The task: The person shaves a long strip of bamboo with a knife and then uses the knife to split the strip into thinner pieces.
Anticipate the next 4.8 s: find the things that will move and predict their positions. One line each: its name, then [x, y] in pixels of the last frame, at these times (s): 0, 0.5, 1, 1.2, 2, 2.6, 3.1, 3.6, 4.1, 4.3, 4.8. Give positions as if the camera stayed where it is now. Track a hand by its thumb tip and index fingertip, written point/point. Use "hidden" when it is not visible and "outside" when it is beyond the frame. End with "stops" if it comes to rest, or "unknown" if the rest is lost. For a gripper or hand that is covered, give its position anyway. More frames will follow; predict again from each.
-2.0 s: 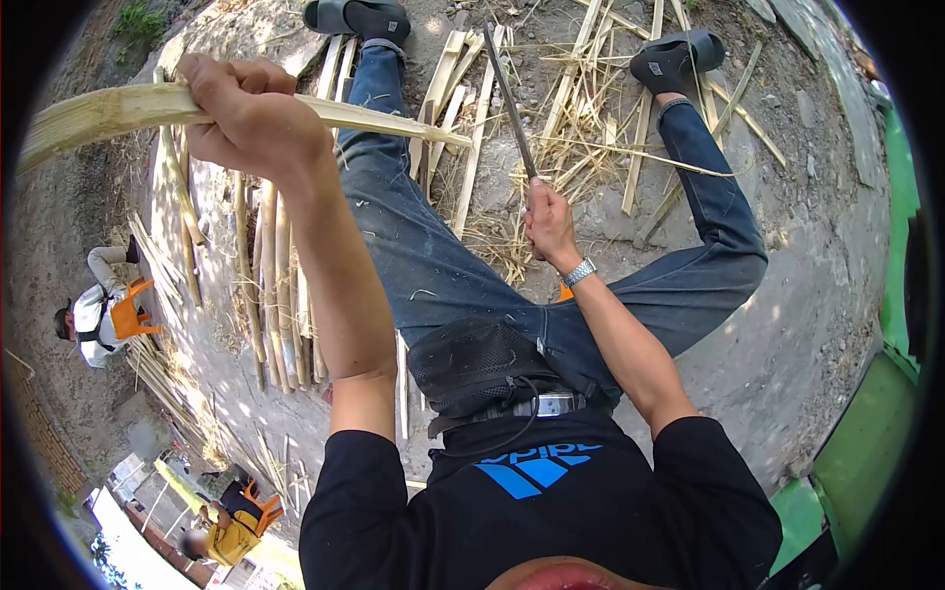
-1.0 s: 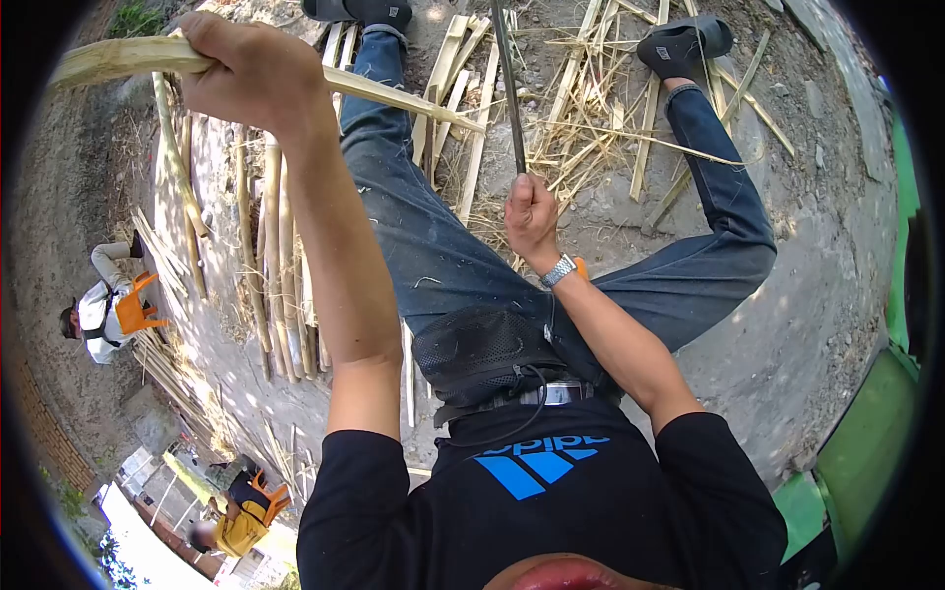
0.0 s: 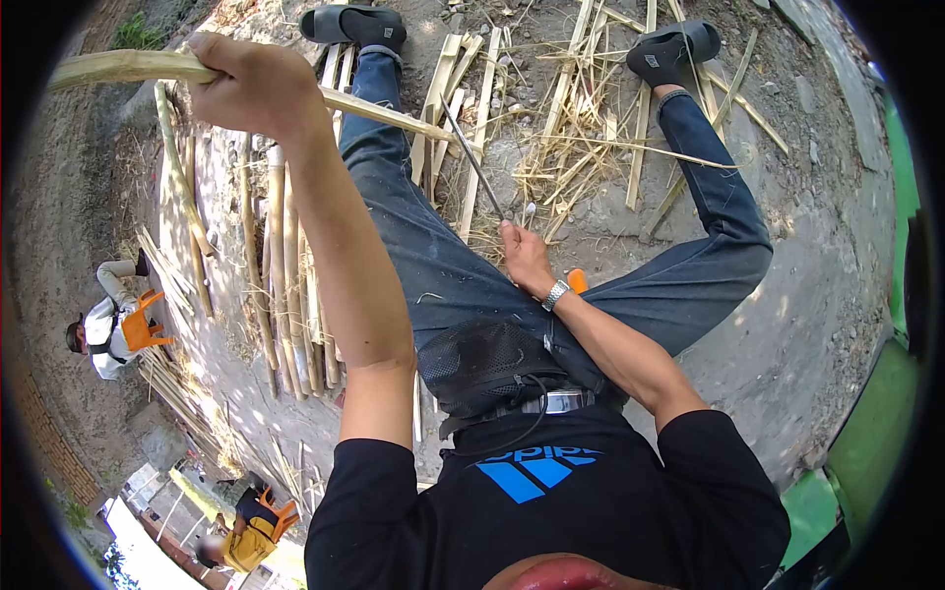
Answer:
long pale bamboo strip: [331, 99] [336, 93] [333, 93] [332, 92] [322, 106] [319, 104] [319, 114] [298, 92] [327, 79] stops
long knife with a brown handle: [481, 177] [485, 155] [494, 132] [486, 159] [503, 145] [504, 196] [506, 190] [525, 134] [535, 130] [514, 118] [510, 113]
left hand: [197, 34]/[241, 62] [204, 26]/[258, 49] [209, 23]/[257, 47] [208, 24]/[256, 44] [194, 50]/[235, 72] [192, 49]/[235, 66] [187, 58]/[233, 78] [161, 67]/[197, 72] [202, 33]/[242, 57] [204, 40]/[243, 47] [206, 28]/[243, 40]
right hand: [504, 214]/[511, 238] [505, 207]/[512, 234] [510, 191]/[512, 218] [509, 211]/[517, 233] [520, 199]/[524, 222] [528, 221]/[533, 246] [522, 217]/[536, 246] [554, 180]/[555, 206] [558, 174]/[557, 201] [535, 169]/[531, 196] [524, 161]/[522, 194]

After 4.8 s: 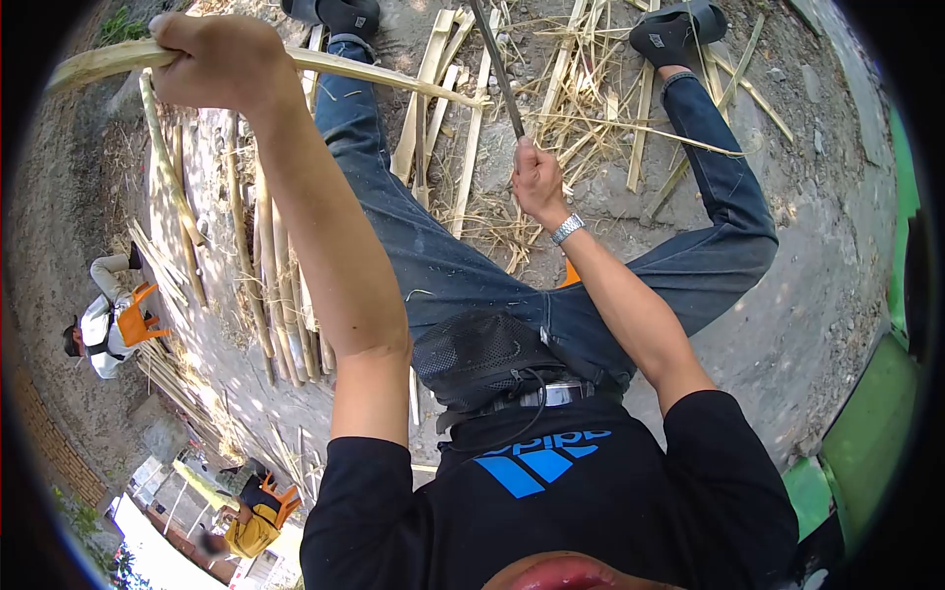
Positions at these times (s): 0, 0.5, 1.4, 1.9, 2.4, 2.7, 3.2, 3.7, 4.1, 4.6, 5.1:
long pale bamboo strip: [301, 59] [287, 72] [259, 106] [229, 153] [270, 136] [233, 171] [198, 157] [156, 111] [152, 125] [155, 83] [152, 92]
long knife with a brown handle: [506, 91] [500, 99] [521, 152] [530, 119] [515, 158] [515, 152] [527, 116] [518, 96] [470, 178] [472, 164] [499, 163]
left hand: [164, 22]/[206, 30] [153, 44]/[193, 61] [125, 94]/[174, 107] [107, 169]/[154, 196] [132, 142]/[194, 144] [97, 210]/[142, 201] [135, 162]/[177, 148] [158, 59]/[238, 80] [134, 81]/[202, 94] [156, 39]/[208, 60] [144, 39]/[197, 62]
right hand: [522, 142]/[519, 176] [521, 141]/[520, 174] [544, 175]/[560, 195] [555, 158]/[563, 191] [538, 189]/[543, 211] [534, 185]/[539, 211] [549, 173]/[551, 202] [543, 178]/[534, 207] [506, 235]/[520, 260] [510, 220]/[525, 252] [521, 207]/[528, 244]

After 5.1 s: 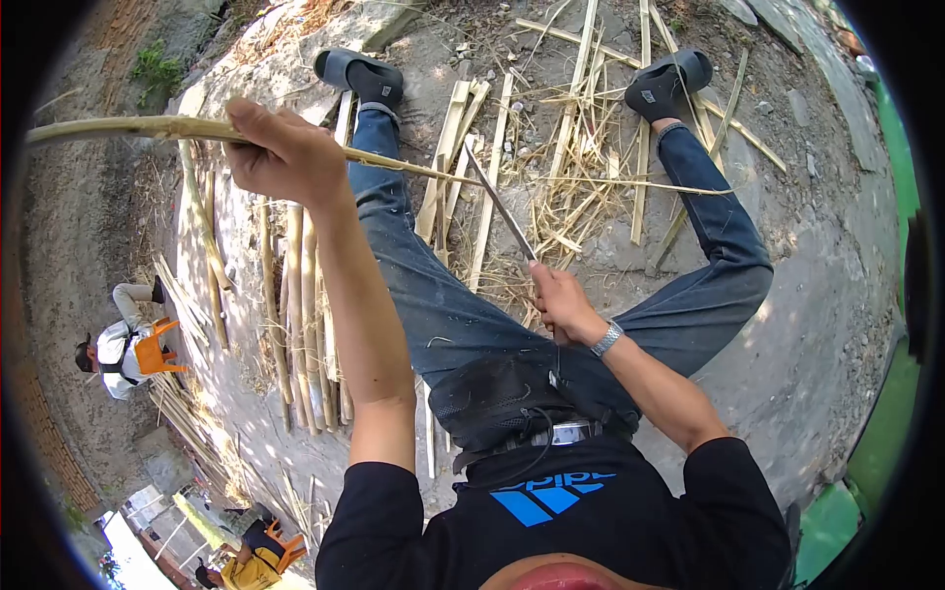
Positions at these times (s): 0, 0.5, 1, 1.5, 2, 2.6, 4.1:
long pale bamboo strip: [236, 133] [242, 133] [253, 121] [249, 129] [247, 140] [256, 141] outside
long knife with a brown handle: [509, 221] [479, 216] [515, 142] [449, 110] [512, 109] [506, 94] outside
left hand: [234, 87]/[272, 117] [227, 97]/[268, 124] [250, 78]/[285, 118] [257, 86]/[303, 123] [248, 101]/[299, 131] [274, 96]/[322, 133] [311, 107]/[336, 35]
right hand: [529, 260]/[537, 293] [517, 265]/[526, 288] [488, 213]/[512, 211] [456, 164]/[467, 159] [475, 198]/[497, 175] [485, 170]/[498, 156] outside

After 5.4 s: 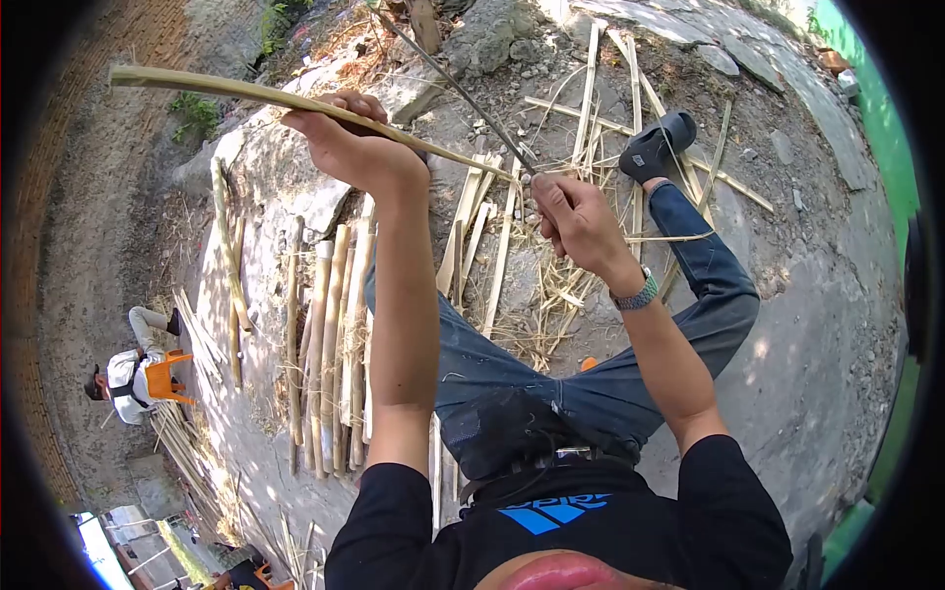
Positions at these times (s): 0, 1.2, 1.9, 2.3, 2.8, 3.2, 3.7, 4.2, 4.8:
long pale bamboo strip: [347, 117] [381, 139] [472, 85] [481, 72] [479, 74] [474, 75] [450, 67] [418, 69] [408, 73]
long knife with a brown handle: [490, 124] [545, 200] [697, 173] [649, 169] [667, 156] [655, 155] [644, 126] [553, 144] [524, 173]
left hand: [275, 124]/[343, 111] [258, 135]/[345, 113] outside/[429, 21] outside/[444, 3] outside outside/[435, 4] outside/[413, 5] [324, 0]/[381, 22] [309, 15]/[364, 31]
right hand: [537, 178]/[549, 218] [576, 265]/[585, 309] [684, 219]/[647, 271] [630, 215]/[631, 246] [629, 192]/[627, 228] [624, 196]/[620, 232] [606, 152]/[610, 195] [560, 210]/[564, 231] [535, 230]/[544, 249]

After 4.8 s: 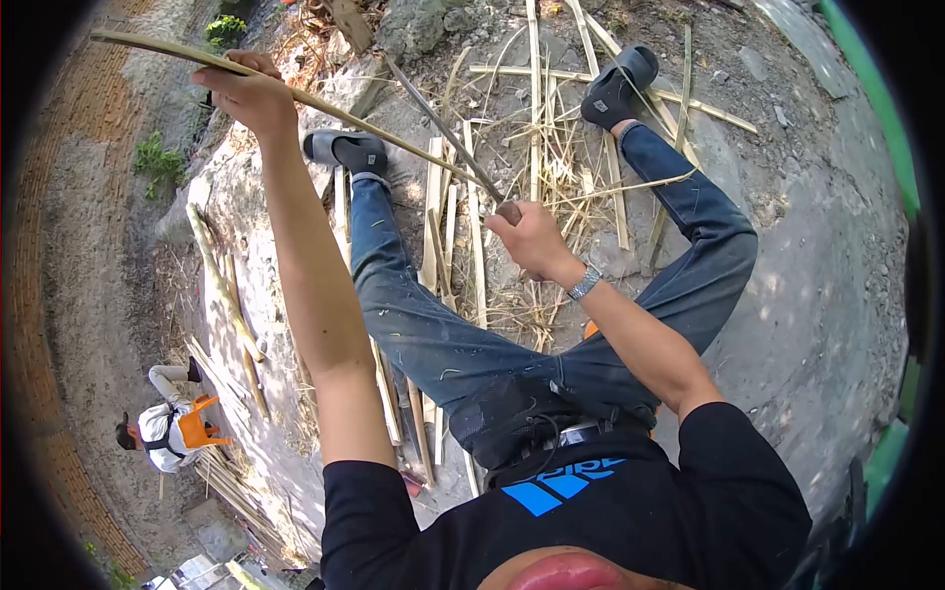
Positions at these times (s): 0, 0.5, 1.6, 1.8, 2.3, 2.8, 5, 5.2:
long pale bamboo strip: [306, 97] [312, 99] [373, 129] [342, 107] [353, 104] [360, 117] [399, 88] [383, 90]
long knife with a brown handle: [465, 158] [531, 228] [563, 111] [489, 206] [482, 213] [486, 205] [505, 189] [483, 143]
left hand: [188, 83]/[250, 73] [191, 81]/[254, 68] [245, 39]/[261, 57] [259, 36]/[260, 65] [268, 25]/[273, 48] [244, 46]/[254, 65] outside outside/[294, 5]
right hand: [490, 216]/[506, 231] [532, 255]/[541, 266] [515, 127]/[528, 148] [501, 241]/[508, 252] [496, 244]/[503, 257] [501, 257]/[510, 263] [524, 199]/[537, 232] [512, 177]/[527, 214]

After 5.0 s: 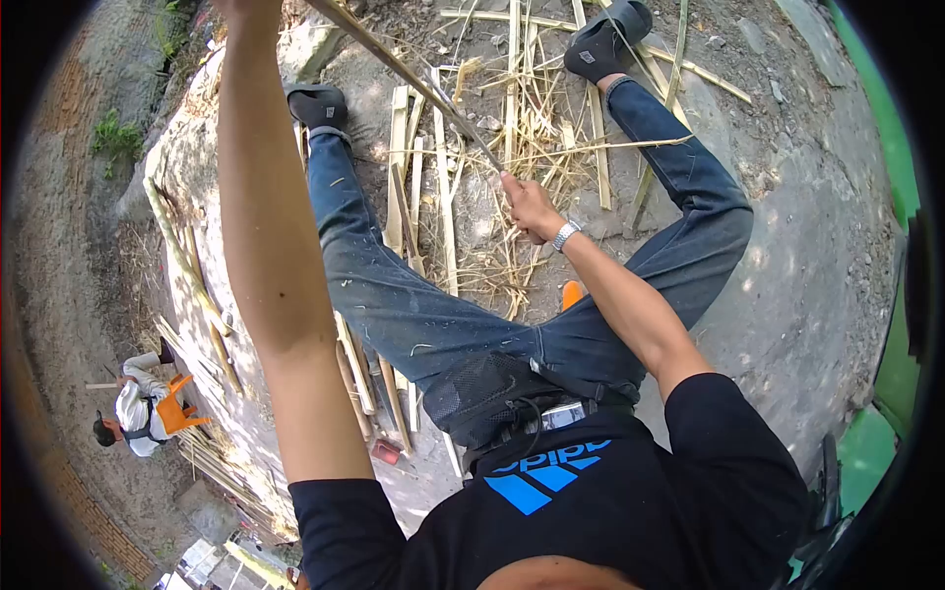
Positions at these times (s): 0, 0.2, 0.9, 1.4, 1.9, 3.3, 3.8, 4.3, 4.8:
long pale bamboo strip: [354, 29] [335, 32] [280, 42] [215, 151] [194, 189] [252, 117] [235, 129] [234, 151] [246, 138]
long knife with a brown handle: [480, 143] [457, 92] [523, 108] [539, 131] [452, 155] [461, 198] [469, 204] [455, 212] [449, 211]
left hand: outside outside outside [27, 214]/[85, 181] [42, 225]/[113, 194] [110, 46]/[151, 76] [85, 75]/[132, 106] [79, 109]/[121, 141] [104, 72]/[131, 117]
right hand: [501, 155]/[515, 192] [491, 131]/[507, 174] [538, 133]/[528, 166] [555, 162]/[547, 192] [487, 186]/[495, 225] [500, 222]/[518, 265] [498, 227]/[509, 262] [475, 230]/[488, 263] [479, 227]/[492, 255]

